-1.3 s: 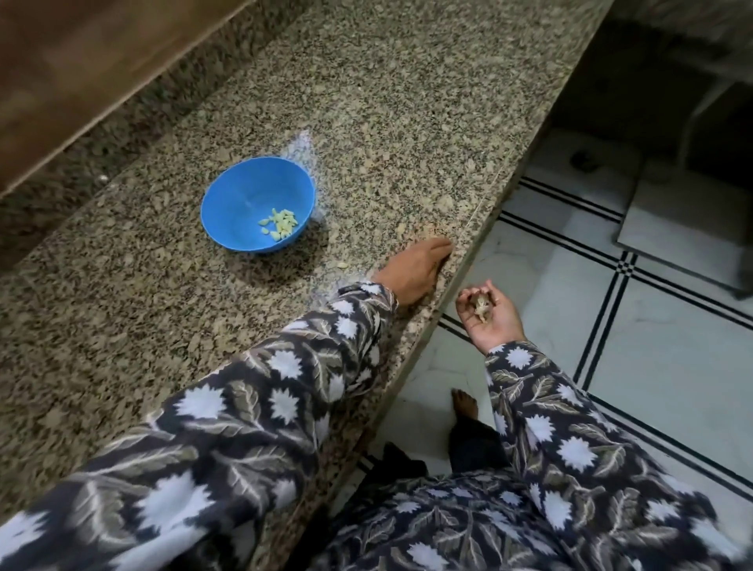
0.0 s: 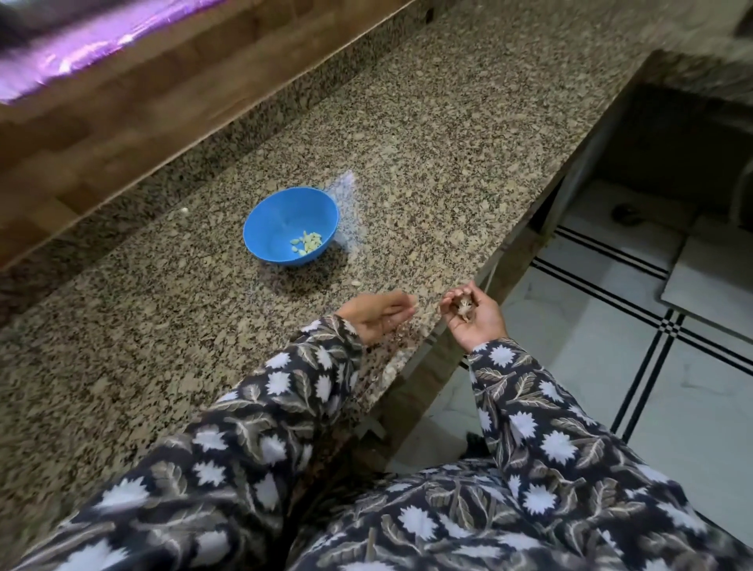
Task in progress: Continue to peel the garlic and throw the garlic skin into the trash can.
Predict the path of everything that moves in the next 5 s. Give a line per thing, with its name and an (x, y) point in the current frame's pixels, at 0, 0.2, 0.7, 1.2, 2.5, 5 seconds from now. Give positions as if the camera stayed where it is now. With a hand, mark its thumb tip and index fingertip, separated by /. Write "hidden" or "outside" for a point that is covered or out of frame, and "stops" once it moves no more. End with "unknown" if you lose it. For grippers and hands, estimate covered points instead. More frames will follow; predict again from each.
bunch of garlic skins: (465, 306) (463, 305) (458, 309) (480, 320) (364, 323) hidden
small peeled garlic clove: (355, 283) (355, 283) (355, 283) (355, 283) (305, 379) hidden
left hand: (415, 303)/(416, 300) (453, 298)/(461, 298) (448, 274)/(465, 270) (419, 312)/(415, 278) (296, 391)/(299, 380) outside
right hand: (465, 281)/(466, 291) (466, 282)/(457, 284) (457, 286)/(447, 285) (484, 298)/(479, 298) (343, 309)/(355, 311) outside

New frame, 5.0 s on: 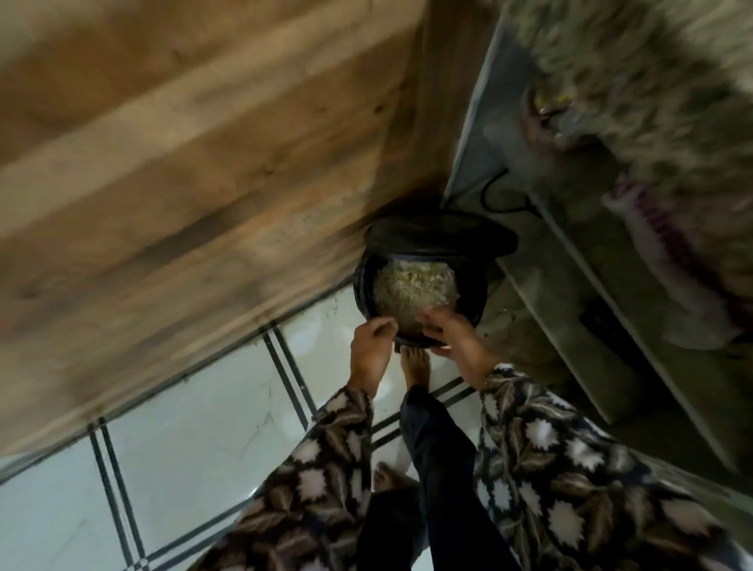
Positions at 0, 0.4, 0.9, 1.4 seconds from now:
left hand: (392, 326)/(399, 323) outside unknown
right hand: (427, 307)/(418, 308) outside unknown

